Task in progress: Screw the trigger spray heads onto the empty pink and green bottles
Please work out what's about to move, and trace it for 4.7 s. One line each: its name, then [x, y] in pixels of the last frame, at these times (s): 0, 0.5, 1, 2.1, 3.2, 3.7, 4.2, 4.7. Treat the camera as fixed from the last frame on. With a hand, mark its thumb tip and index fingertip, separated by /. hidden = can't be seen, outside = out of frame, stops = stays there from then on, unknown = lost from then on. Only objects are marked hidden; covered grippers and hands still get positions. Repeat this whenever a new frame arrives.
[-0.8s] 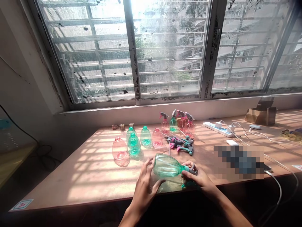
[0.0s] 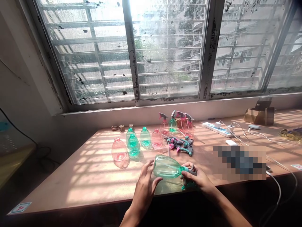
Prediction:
green bottle with trigger spray head: [169, 168] [169, 168] [169, 168] [169, 168] [169, 168] [169, 169] [169, 172] [168, 178]
left hand: [158, 176]/[157, 163] [158, 177]/[157, 166] [160, 179]/[158, 165] [157, 177]/[158, 163] [158, 177]/[157, 164] [160, 180]/[156, 164] [161, 181]/[155, 160] [163, 183]/[155, 162]
right hand: [182, 172]/[182, 170] [182, 172]/[183, 171] [183, 171]/[182, 171] [182, 172]/[182, 171] [183, 172]/[182, 175] [182, 173]/[182, 173] [183, 174]/[181, 171] [182, 181]/[182, 176]

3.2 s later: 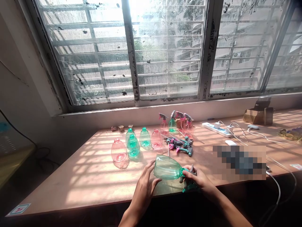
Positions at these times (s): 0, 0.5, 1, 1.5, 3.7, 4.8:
green bottle with trigger spray head: [169, 168] [169, 169] [169, 172] [168, 178] [174, 125] [174, 128]
left hand: [158, 177]/[157, 164] [160, 181]/[156, 164] [161, 181]/[155, 160] [163, 184]/[155, 162] [161, 182]/[159, 166] [127, 139]/[122, 130]
right hand: [183, 172]/[182, 175] [182, 174]/[182, 174] [183, 174]/[181, 171] [181, 182]/[182, 176] [174, 112]/[175, 112] [175, 148]/[175, 144]

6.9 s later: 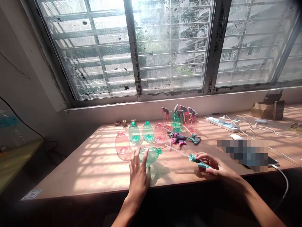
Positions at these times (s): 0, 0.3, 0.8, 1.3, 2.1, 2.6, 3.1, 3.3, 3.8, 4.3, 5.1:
translucent green bottle: [149, 156] [151, 156] [155, 157] [159, 157] [164, 157] [166, 156] [165, 157] [164, 158] [164, 159] [164, 160] [166, 157]
green and grey trigger spray head: [201, 163] [198, 165] [199, 163] [184, 157] [190, 157] [192, 155] stops
left hand: [144, 166]/[149, 149] [145, 168]/[151, 150] [150, 166]/[154, 151] [155, 166]/[160, 153] [163, 166]/[151, 148] [162, 167]/[154, 148] [163, 169]/[152, 147] [162, 164]/[157, 149] [164, 168]/[158, 149] [163, 167]/[160, 152] [163, 168]/[153, 148]
right hand: [206, 170]/[197, 160] [205, 173]/[196, 165] [204, 167]/[195, 165] [175, 164]/[176, 158] [179, 160]/[182, 164] [181, 158]/[181, 159] [181, 160]/[181, 160] [181, 163]/[180, 160] [180, 162]/[179, 159] [180, 162]/[181, 160] [181, 159]/[182, 163]

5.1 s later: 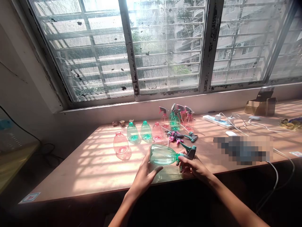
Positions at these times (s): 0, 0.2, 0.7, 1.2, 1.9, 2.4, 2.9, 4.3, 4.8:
left hand: [161, 166]/[151, 147] [161, 164]/[156, 149] [159, 162]/[157, 149] [159, 162]/[158, 151] [159, 164]/[154, 149] [161, 166]/[153, 147] [158, 163]/[153, 147] [157, 162]/[153, 148] [159, 164]/[154, 150]

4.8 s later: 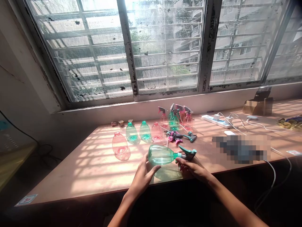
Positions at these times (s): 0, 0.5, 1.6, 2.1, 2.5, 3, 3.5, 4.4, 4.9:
green and grey trigger spray head: [187, 154] [188, 154] [189, 153] [189, 153] [188, 155] [188, 151] [182, 146] stops
left hand: [158, 164]/[153, 150] [157, 162]/[153, 153] [158, 163]/[154, 155] [156, 162]/[154, 153] [156, 161]/[154, 154] [157, 163]/[155, 156] [156, 151]/[153, 150] [153, 153]/[150, 149] [154, 155]/[150, 148]
right hand: [177, 159]/[175, 157] [177, 158]/[176, 157] [179, 156]/[177, 154] [178, 157]/[176, 153] [177, 160]/[177, 159] [178, 156]/[184, 162] [172, 146]/[176, 153] [170, 151]/[171, 154] [171, 150]/[173, 155]

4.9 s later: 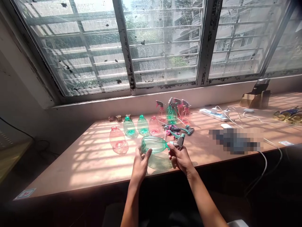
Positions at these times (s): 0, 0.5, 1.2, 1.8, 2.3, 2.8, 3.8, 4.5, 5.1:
left hand: [151, 149]/[146, 142] [152, 150]/[146, 145] [153, 151]/[146, 143] [152, 152]/[147, 146] [152, 152]/[147, 146] [150, 151]/[146, 145] [147, 151]/[145, 145] [152, 153]/[146, 146] [151, 152]/[147, 148]

